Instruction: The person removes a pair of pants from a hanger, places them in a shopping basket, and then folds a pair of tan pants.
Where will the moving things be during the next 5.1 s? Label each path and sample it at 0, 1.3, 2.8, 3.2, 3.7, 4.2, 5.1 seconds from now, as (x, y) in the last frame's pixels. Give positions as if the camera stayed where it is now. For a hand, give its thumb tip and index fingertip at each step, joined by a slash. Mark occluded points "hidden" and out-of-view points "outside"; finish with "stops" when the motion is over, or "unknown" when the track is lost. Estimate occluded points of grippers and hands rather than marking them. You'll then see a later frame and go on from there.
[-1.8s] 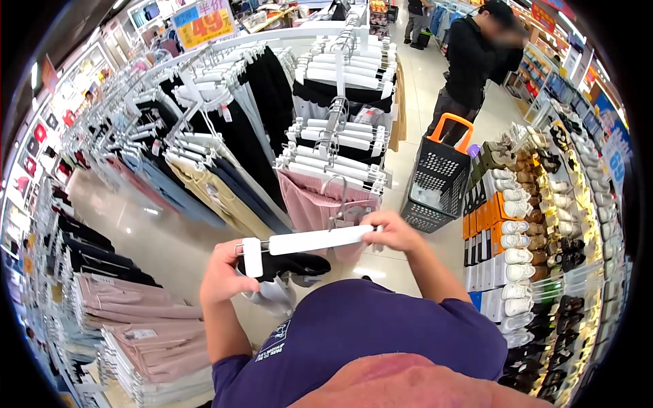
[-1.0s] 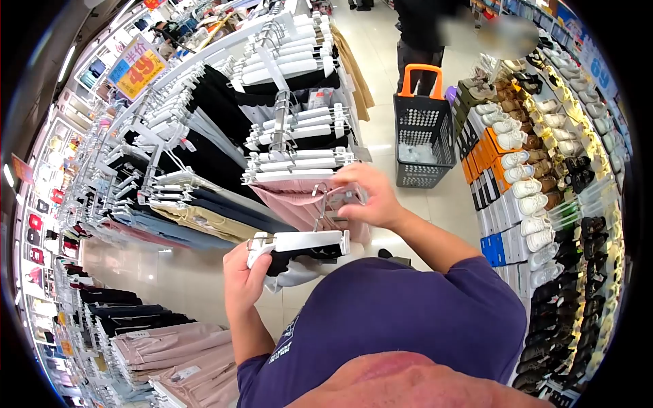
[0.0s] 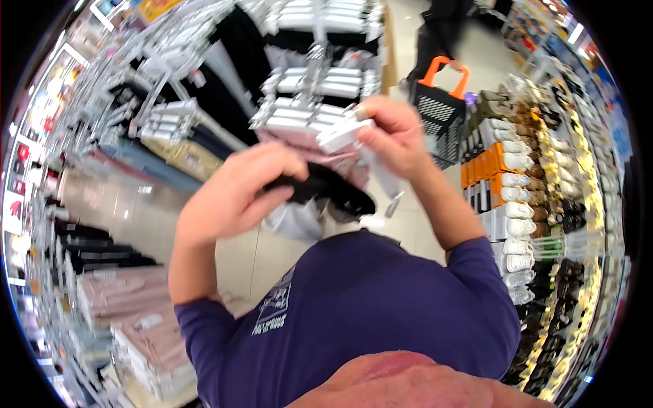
white clip hanger: (359, 145) (281, 119) (233, 150) (263, 199) (265, 196) (265, 202) (342, 186)
gray pants with black waistband: (311, 202) (254, 175) (272, 199) (303, 202) (301, 215) (293, 223) (351, 213)
left hand: (287, 191)/(298, 175) (194, 124)/(168, 82) (197, 213)/(182, 200) (259, 241)/(253, 229) (263, 199)/(263, 180) (265, 203)/(265, 188) (341, 194)/(339, 178)
right hand: (355, 132)/(353, 122) (358, 164)/(368, 142) (300, 127)/(290, 122) (294, 167)/(291, 164) (313, 193)/(306, 177) (309, 198)/(303, 187) (351, 192)/(344, 180)

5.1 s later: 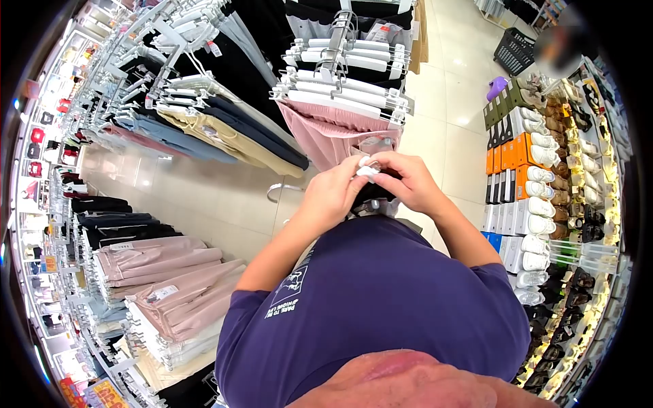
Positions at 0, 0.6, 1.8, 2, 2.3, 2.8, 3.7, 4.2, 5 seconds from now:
white clip hanger: (366, 170) (376, 151) (422, 71) (400, 56) (368, 68) (340, 75) hidden hidden hidden
gray pants with black waistband: (373, 199) (429, 180) (442, 110) (422, 91) (376, 79) (366, 94) hidden hidden hidden
left hand: (364, 178)/(363, 160) (422, 202)/(436, 160) (372, 120)/(386, 90) (372, 120)/(386, 90) (372, 114)/(385, 89) (371, 136)/(376, 109) (272, 252)/(263, 244) (220, 235)/(218, 235) (173, 243)/(175, 246)
right hand: (375, 176)/(369, 162) (446, 156)/(440, 141) (457, 87)/(455, 82) (438, 74)/(436, 69) (393, 83)/(393, 76) (385, 114)/(395, 91) (370, 208)/(378, 204) (263, 170)/(267, 167) (197, 157)/(202, 155)

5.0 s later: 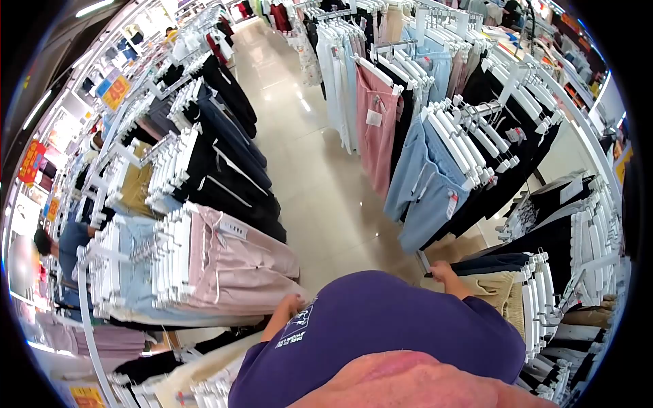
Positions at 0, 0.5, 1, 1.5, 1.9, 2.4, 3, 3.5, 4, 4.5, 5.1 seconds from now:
left hand: (307, 301)/(301, 296) (306, 220)/(304, 215) (271, 196)/(269, 198) (257, 153)/(257, 157) (256, 120)/(256, 123) (257, 94)/(256, 99) (249, 77)/(249, 82) (250, 60)/(248, 63) (280, 41)/(281, 43) (296, 30)/(295, 32) (326, 21)/(325, 23)
right hand: (427, 268)/(430, 270) (398, 224)/(403, 226) (358, 150)/(363, 151) (342, 126)/(345, 130) (320, 101)/(324, 103) (318, 89)/(322, 90) (286, 58)/(290, 60) (303, 60)/(312, 59) (305, 55)/(308, 59) (334, 36)/(335, 39) (343, 32)/(343, 35)

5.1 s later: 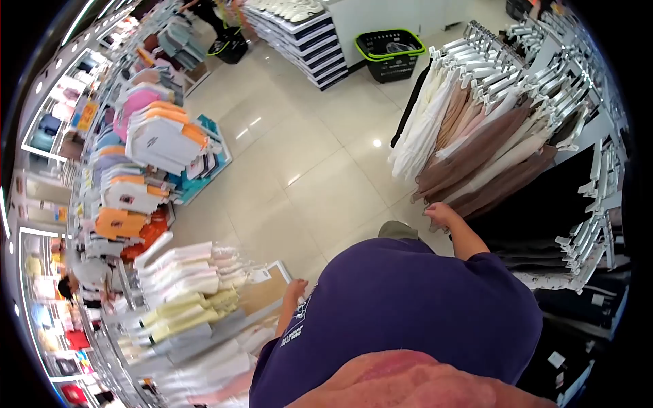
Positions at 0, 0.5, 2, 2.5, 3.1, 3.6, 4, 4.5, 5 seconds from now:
clear plastic bag with white clothing: (398, 47) (398, 47) (398, 47) (398, 47) (401, 42) (390, 3) outside outside outside
left hand: (308, 281)/(306, 283) (313, 165)/(309, 167) (358, 37)/(358, 38) (389, 45)/(387, 47) (393, 41)/(392, 42) (387, 4)/(389, 3) outside stops
right hand: (425, 213)/(427, 215) (392, 156)/(396, 157) (404, 47)/(407, 53) (416, 72)/(414, 74) (411, 49)/(411, 55) (398, 9)/(397, 10) outside outside outside

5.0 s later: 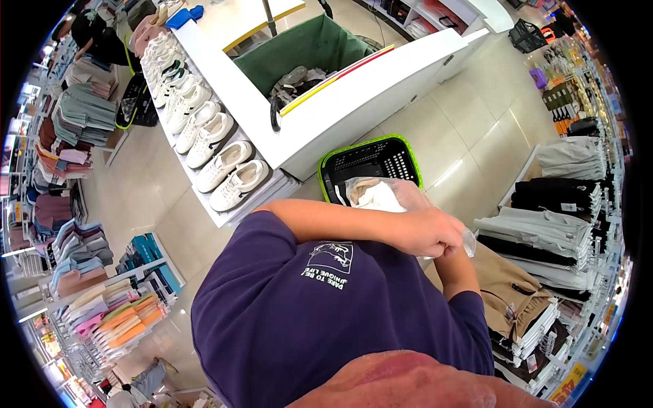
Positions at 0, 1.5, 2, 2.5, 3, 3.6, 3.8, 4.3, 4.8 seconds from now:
clear plastic bag with white clothing: (381, 197) (389, 207) (405, 202) (396, 198) (386, 213) (370, 201) (369, 195) (371, 181) (374, 187)
tan pants: (359, 189) hidden (399, 184) (400, 186) (403, 200) (408, 218) (411, 211) (453, 199) (456, 198)
left hand: (439, 250)/(442, 251) (427, 244)/(432, 248) (428, 249)/(433, 249) (429, 246)/(435, 245) (416, 217)/(420, 217) (395, 182)/(397, 182) (394, 177)/(397, 176) (382, 175)/(388, 176) (376, 186)/(377, 176)
right hand: (391, 187)/(386, 186) (402, 209)/(402, 207) (411, 210)/(411, 208) (413, 222)/(414, 221) (409, 233)/(410, 221) (418, 233)/(422, 213) (427, 236)/(434, 216) (462, 233)/(474, 216) (463, 237)/(475, 219)

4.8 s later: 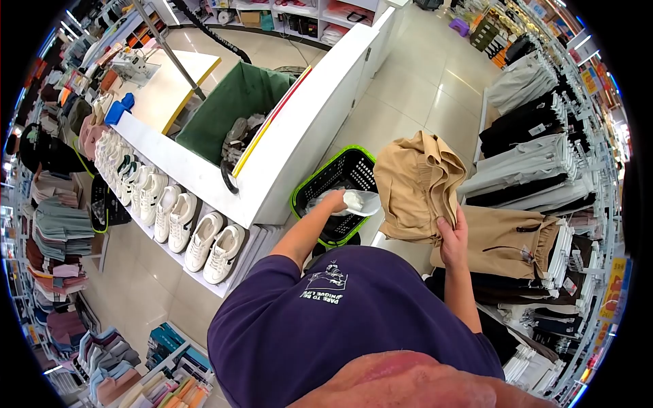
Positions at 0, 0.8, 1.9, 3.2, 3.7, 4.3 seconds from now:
tan pants: (418, 186) (368, 198) (466, 228) (505, 151) (494, 108) (504, 78)
left hand: (348, 203)/(345, 194) (338, 212)/(355, 193) (468, 222)/(470, 217) (499, 141)/(501, 146) (479, 102)/(473, 103) (510, 93)/(498, 70)
right hand: (440, 218)/(445, 196) (400, 222)/(399, 204) (485, 229)/(475, 218) (519, 161)/(516, 149) (510, 113)/(504, 106) (508, 85)/(504, 79)

